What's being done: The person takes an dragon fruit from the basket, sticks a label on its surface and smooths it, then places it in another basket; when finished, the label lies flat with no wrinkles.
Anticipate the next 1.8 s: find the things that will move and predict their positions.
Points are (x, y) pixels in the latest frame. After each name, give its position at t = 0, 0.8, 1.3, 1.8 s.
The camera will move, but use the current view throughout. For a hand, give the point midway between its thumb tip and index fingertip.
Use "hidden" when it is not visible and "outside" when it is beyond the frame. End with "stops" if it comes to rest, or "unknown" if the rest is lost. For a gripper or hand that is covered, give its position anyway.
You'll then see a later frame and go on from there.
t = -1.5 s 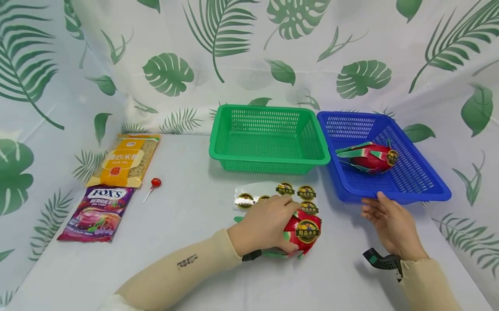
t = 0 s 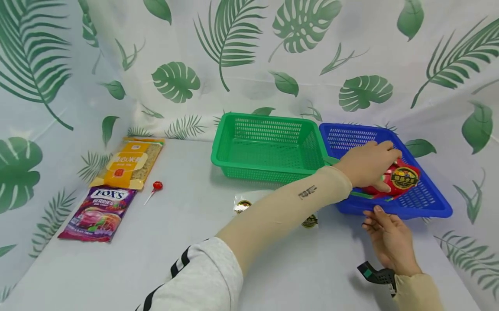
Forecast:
red dragon fruit with gold label: (388, 177) (405, 185) hidden hidden
left hand: (403, 174) (418, 182) unknown

